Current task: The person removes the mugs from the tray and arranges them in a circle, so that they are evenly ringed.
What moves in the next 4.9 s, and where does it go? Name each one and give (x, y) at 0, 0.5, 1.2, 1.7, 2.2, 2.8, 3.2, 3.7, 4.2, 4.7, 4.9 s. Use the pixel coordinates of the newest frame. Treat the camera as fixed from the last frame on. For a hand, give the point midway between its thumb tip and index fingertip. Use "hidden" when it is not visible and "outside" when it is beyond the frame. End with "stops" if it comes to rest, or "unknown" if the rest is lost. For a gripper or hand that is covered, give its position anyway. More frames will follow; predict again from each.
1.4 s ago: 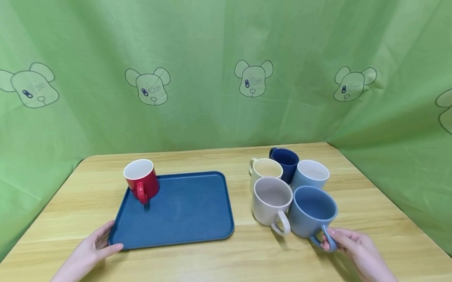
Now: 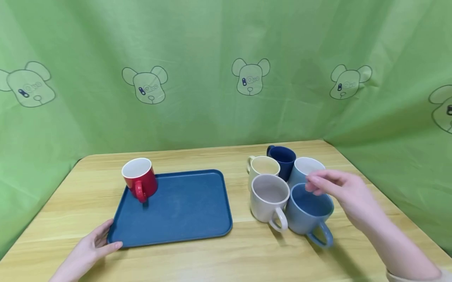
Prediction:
red mug with white interior: (140, 179) (140, 179) (140, 179) (140, 179) (140, 179) (142, 184) (154, 171) (179, 141) (224, 123) (288, 129) (313, 133)
right hand: (317, 179) (252, 146) (166, 170) (153, 188) (146, 192) (158, 191) (170, 179) (196, 152) (243, 136) (309, 144) (333, 149)

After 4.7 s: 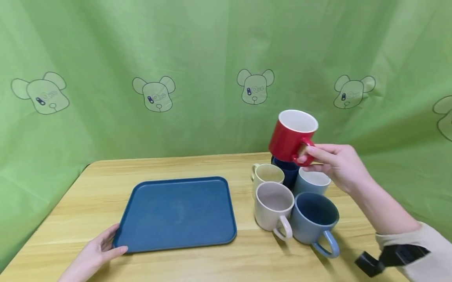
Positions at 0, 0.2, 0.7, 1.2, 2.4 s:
red mug with white interior: (292, 136) (317, 141) (359, 162) (365, 187) hidden
right hand: (313, 151) (337, 157) (381, 182) (387, 205) unknown

